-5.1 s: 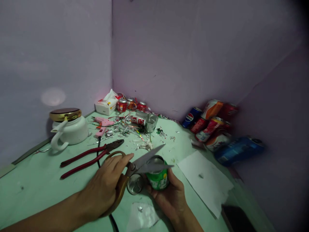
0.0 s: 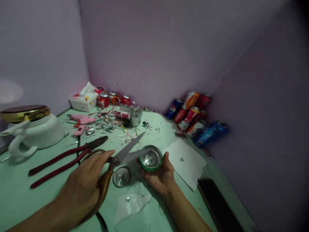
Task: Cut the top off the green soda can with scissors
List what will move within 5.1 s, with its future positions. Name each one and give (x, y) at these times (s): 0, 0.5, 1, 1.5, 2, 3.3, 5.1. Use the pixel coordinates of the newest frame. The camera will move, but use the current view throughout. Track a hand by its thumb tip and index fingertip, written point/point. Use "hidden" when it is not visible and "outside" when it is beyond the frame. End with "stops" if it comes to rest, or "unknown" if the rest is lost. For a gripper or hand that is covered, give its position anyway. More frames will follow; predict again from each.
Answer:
gold-handled scissors: hidden (121, 174) (121, 174) (122, 174) (120, 173) (111, 155) (116, 163)
green soda can: (151, 159) (141, 162) (141, 160) (140, 161) (137, 161) (143, 159) (144, 159)
right hand: (164, 152)/(147, 150) (146, 174)/(141, 152) (145, 171)/(140, 155) (143, 173)/(137, 156) (141, 174)/(138, 161) (146, 162)/(144, 155) (148, 159)/(145, 155)

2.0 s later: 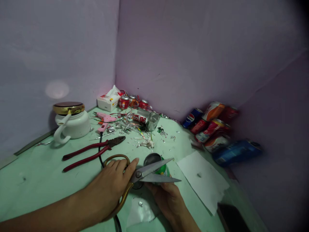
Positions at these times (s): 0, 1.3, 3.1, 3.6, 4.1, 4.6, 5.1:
gold-handled scissors: (137, 175) (130, 156) (134, 164) (128, 153) (131, 160) (138, 174) (137, 174)
green soda can: (155, 166) (161, 166) (161, 166) (169, 179) (163, 166) (159, 165) (157, 167)
left hand: (123, 178)/(138, 161) (125, 162)/(132, 148) (128, 168)/(136, 156) (122, 158)/(129, 143) (124, 163)/(132, 147) (128, 175)/(141, 160) (128, 174)/(140, 160)
right hand: (159, 181)/(156, 167) (164, 170)/(161, 161) (167, 166)/(162, 162) (184, 191)/(158, 155) (174, 174)/(163, 153) (164, 176)/(158, 162) (161, 180)/(156, 160)

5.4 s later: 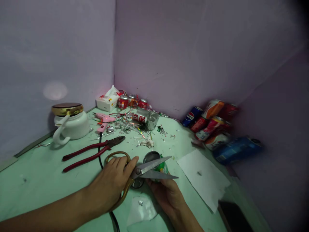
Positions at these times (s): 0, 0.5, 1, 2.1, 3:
gold-handled scissors: (136, 171) (137, 172) (132, 160) (123, 155) (123, 157)
green soda can: (154, 165) (156, 166) (160, 164) (156, 167) (153, 176)
left hand: (126, 173)/(138, 158) (124, 175)/(136, 162) (124, 164)/(130, 156) (114, 164)/(117, 155) unknown
right hand: (160, 179)/(159, 170) (159, 176)/(157, 166) (166, 163)/(163, 160) (165, 170)/(157, 159) (150, 204)/(158, 160)

